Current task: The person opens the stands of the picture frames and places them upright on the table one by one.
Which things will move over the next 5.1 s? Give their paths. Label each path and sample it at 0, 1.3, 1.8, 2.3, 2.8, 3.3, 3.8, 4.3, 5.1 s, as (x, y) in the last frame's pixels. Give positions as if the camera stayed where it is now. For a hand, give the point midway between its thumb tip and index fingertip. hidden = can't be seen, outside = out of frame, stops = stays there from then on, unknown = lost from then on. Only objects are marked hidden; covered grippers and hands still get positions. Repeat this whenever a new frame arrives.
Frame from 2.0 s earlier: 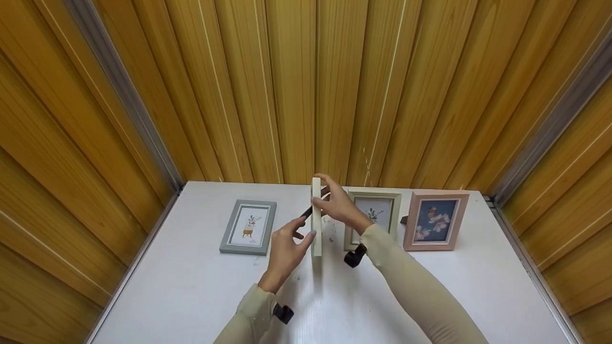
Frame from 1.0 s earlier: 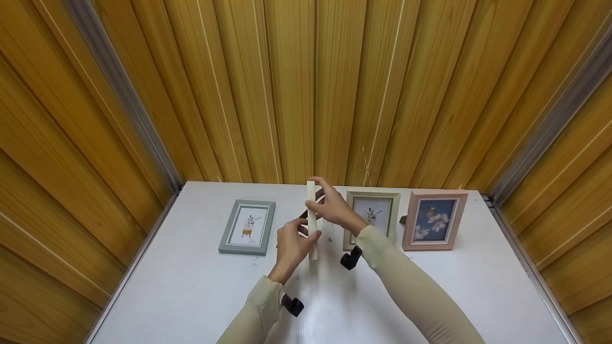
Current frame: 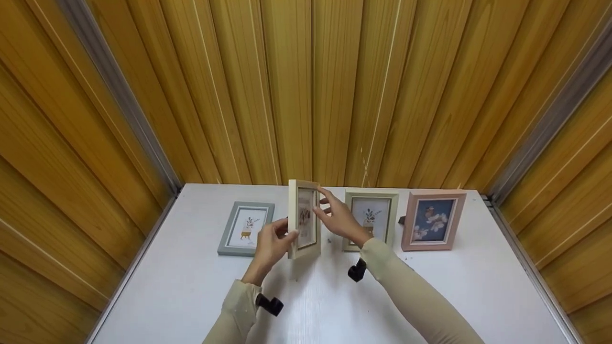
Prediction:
left hand: (302, 229) (284, 227) (289, 218) (291, 217) (295, 218) (296, 220) (296, 221) (296, 221) (280, 223)
right hand: (320, 201) (329, 212) (335, 213) (334, 215) (334, 218) stops

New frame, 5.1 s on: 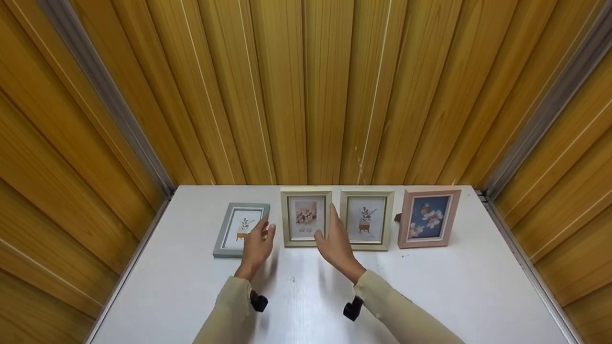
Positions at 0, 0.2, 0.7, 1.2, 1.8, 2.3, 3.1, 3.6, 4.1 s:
left hand: (276, 223) (267, 224) (254, 225) (249, 229) (244, 230) (234, 230) (228, 233) (228, 236) (229, 239)
right hand: (328, 219) (322, 219) (302, 224) (288, 227) (272, 232) (264, 234) (263, 235) stops

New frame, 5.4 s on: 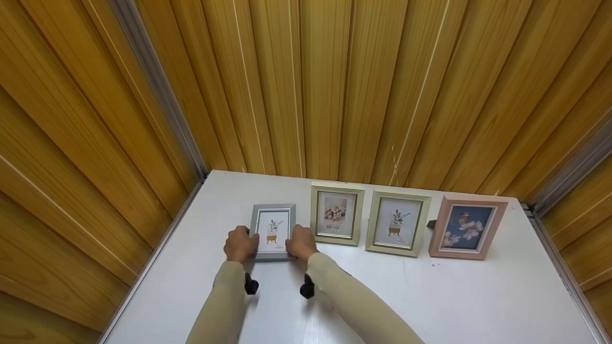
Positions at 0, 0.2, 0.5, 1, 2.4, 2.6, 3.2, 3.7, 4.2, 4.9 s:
left hand: (257, 237) (257, 238) (257, 238) (256, 236) (258, 223) (260, 222) (263, 222) (262, 224) (264, 228) (266, 231)

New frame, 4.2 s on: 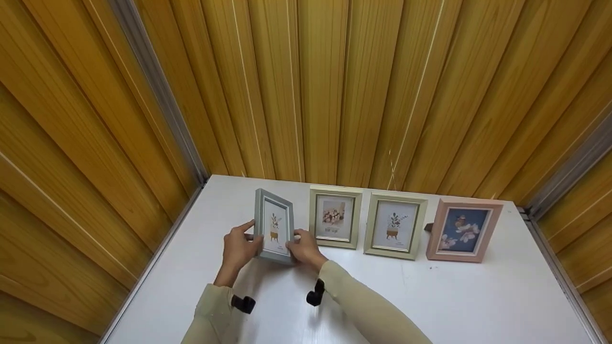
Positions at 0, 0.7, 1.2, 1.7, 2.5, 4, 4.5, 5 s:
gray-blue picture frame with plant print: (274, 226) (273, 224) (274, 221) (284, 222) (281, 219) (291, 216) (294, 218) (294, 220)
left hand: (263, 231) (265, 234) (267, 232) (279, 233) (285, 231) (289, 239) (276, 243) (274, 245)
right hand: (293, 243) (292, 241) (286, 203) (274, 191) (277, 190) (291, 188) (293, 190) (293, 193)

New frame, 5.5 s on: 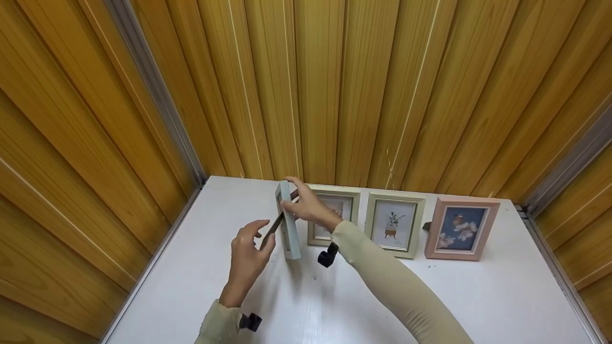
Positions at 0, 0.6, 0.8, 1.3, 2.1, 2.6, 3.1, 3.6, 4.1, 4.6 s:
gray-blue picture frame with plant print: (289, 220) (285, 220) (283, 221) (281, 222) (272, 223) (269, 221) (272, 223) (270, 220) stops
left hand: (277, 232) (293, 228) (292, 231) (292, 235) (276, 233) (268, 233) (271, 235) (257, 234) (248, 228) (249, 225)
right hand: (288, 194) (281, 195) (280, 197) (279, 199) (280, 195) (288, 207) (286, 215) (292, 212) (294, 214) (295, 218)

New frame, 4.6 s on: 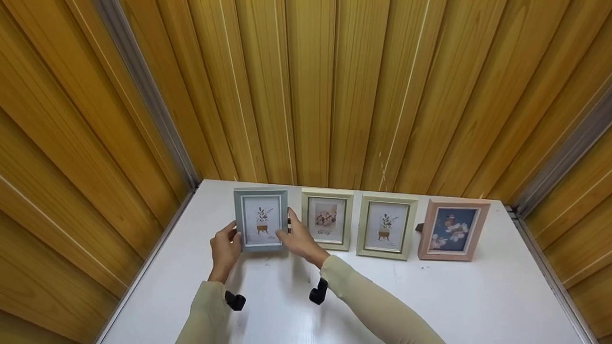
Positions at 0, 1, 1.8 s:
left hand: (242, 229) (252, 220) unknown

